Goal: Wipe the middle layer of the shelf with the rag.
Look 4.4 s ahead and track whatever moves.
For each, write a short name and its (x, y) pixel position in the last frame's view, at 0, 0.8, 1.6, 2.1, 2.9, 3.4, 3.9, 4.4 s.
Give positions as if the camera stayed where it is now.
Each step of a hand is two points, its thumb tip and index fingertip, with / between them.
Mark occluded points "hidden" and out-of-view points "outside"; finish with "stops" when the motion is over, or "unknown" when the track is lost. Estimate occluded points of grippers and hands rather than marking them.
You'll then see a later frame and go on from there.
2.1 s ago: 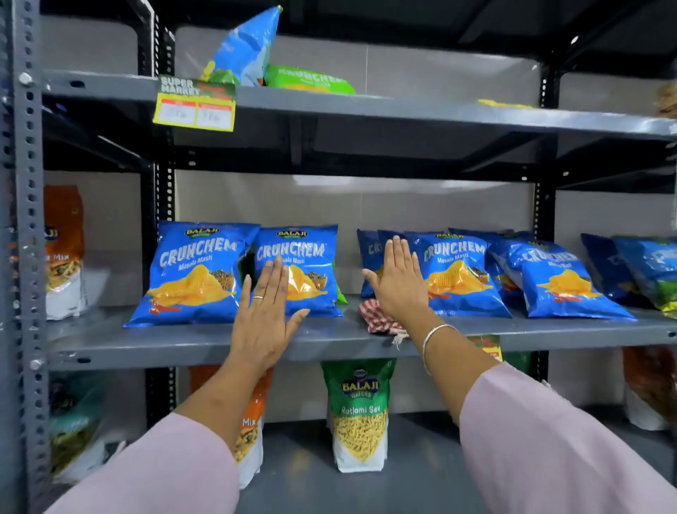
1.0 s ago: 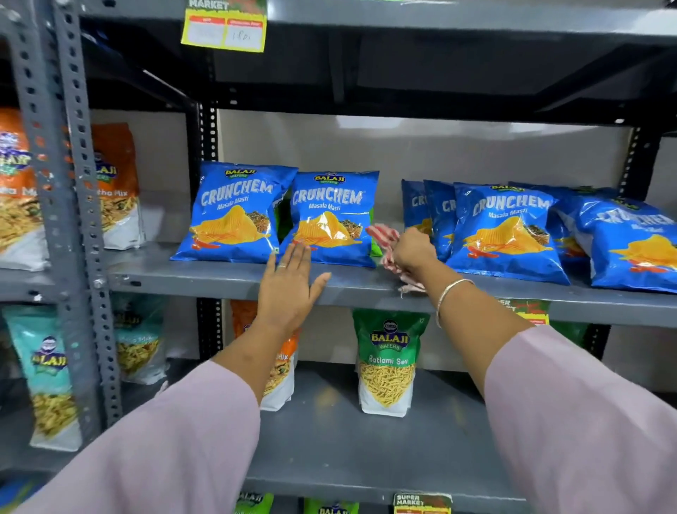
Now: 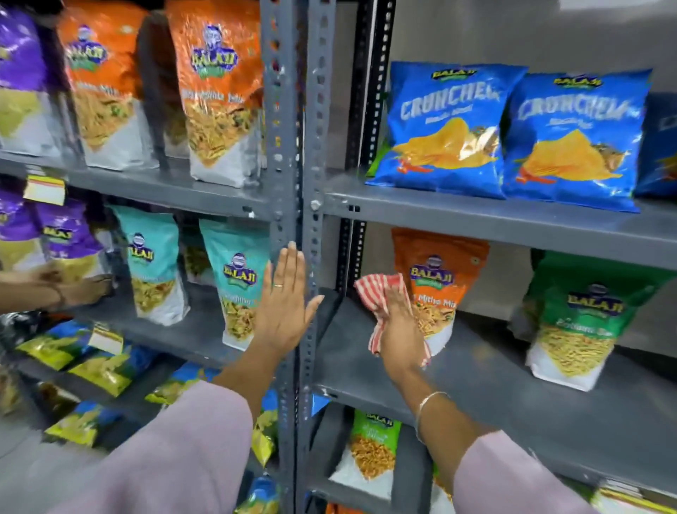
red and white striped rag: (383, 305) (370, 340) (349, 319) (371, 388) (369, 360) (357, 349) (369, 317) (361, 310)
left hand: (319, 290)/(296, 244) (320, 297)/(295, 261) (319, 300)/(297, 262) (319, 298)/(297, 261) (319, 296)/(297, 257) (320, 300)/(295, 262) stops
right hand: (389, 312)/(391, 284) (352, 346)/(378, 328) (334, 316)/(336, 309) (365, 388)/(353, 385) (367, 355)/(355, 341) (333, 347)/(329, 324) (339, 315)/(348, 296) (343, 314)/(339, 287)

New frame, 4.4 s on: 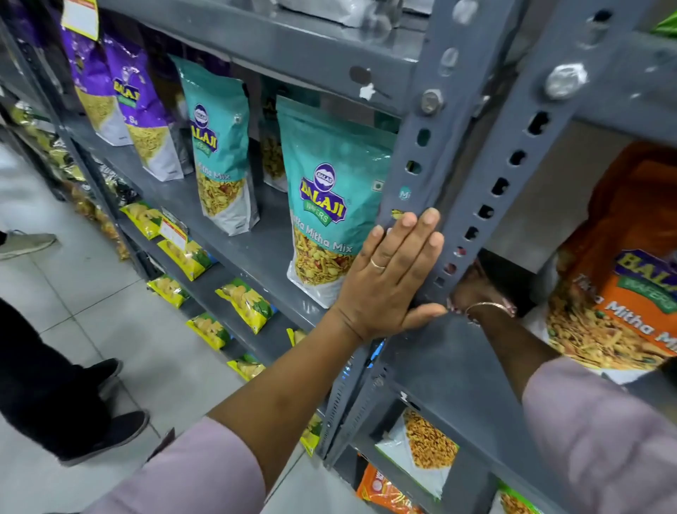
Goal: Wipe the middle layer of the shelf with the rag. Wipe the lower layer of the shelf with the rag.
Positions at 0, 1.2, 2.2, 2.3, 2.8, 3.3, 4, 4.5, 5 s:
red and white striped rag: (481, 288) (555, 436) outside outside outside (660, 407) outside outside (665, 389)
left hand: (446, 299)/(435, 222) (491, 384)/(503, 305) (592, 504)/(543, 443) (589, 503)/(546, 444) (600, 490)/(548, 443) (582, 501)/(545, 446) (578, 498)/(540, 450) (579, 498)/(545, 449) (585, 499)/(549, 446)
right hand: (451, 284)/(457, 244) (522, 443)/(553, 386) outside outside (649, 378)/outside (654, 406)/(637, 373) outside outside (644, 394)/(646, 343)

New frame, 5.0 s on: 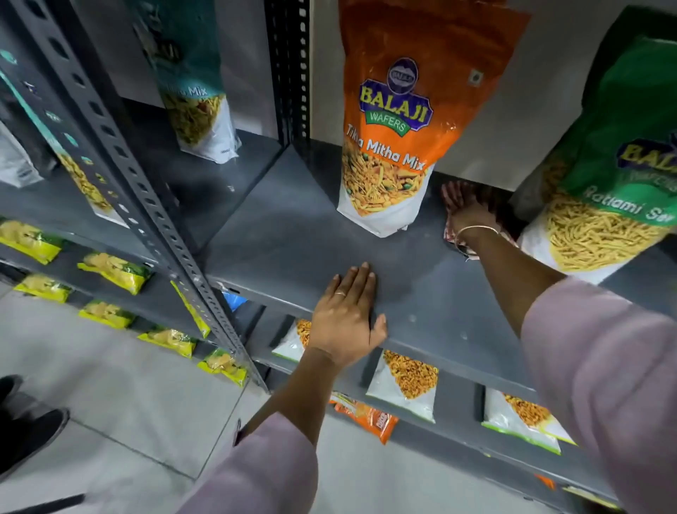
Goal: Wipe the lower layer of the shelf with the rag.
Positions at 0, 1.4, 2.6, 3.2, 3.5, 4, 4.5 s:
red and white striped rag: (465, 219) (593, 352) outside (675, 363) outside outside outside
left hand: (378, 314)/(363, 288) (511, 326)/(461, 290) (625, 393)/(576, 354) (628, 394)/(570, 354) (622, 397)/(571, 365) (613, 393)/(567, 361) (619, 401)/(569, 365)
right hand: (451, 228)/(451, 187) (570, 336)/(562, 300) (659, 272)/(670, 225) (672, 362)/(639, 333) outside outside outside

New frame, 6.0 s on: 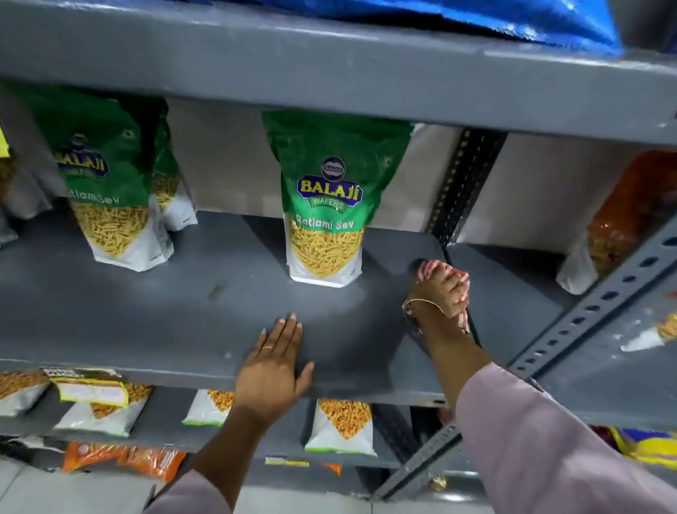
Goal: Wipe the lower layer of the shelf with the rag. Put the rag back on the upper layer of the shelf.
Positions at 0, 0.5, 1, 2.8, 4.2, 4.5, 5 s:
red and white striped rag: (444, 290) (422, 257) (400, 297) (401, 293) (323, 355) (216, 336) outside
left hand: (311, 347)/(292, 341) (306, 361)/(291, 336) (304, 366)/(290, 341) (305, 362)/(294, 336) (310, 348)/(302, 341) (207, 326)/(218, 298) unknown
right hand: (422, 285)/(447, 272) (400, 268)/(405, 234) (389, 295)/(379, 278) (389, 284)/(372, 265) (331, 346)/(337, 341) (229, 326)/(217, 306) outside

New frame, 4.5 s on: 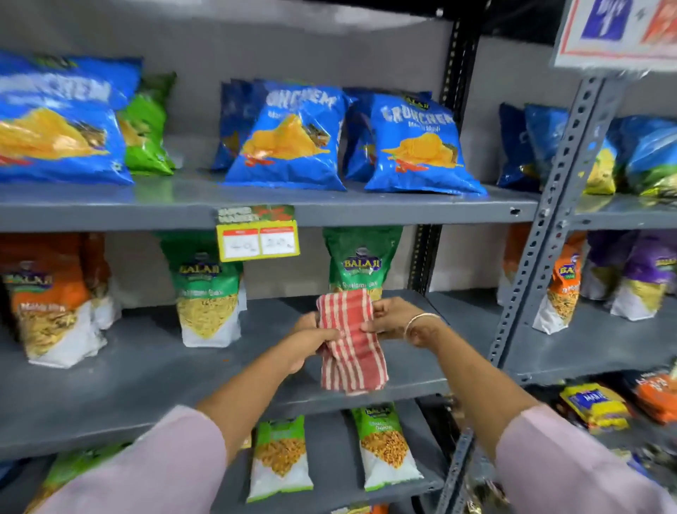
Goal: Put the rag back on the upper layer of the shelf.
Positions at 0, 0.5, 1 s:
red and white striped rag: (350, 341) (236, 166) (201, 187)
left hand: (342, 338)/(340, 324) (228, 143)/(225, 133) (192, 171)/(171, 174)
right hand: (360, 331)/(354, 320) (255, 147)/(241, 140) (224, 159)/(234, 165)

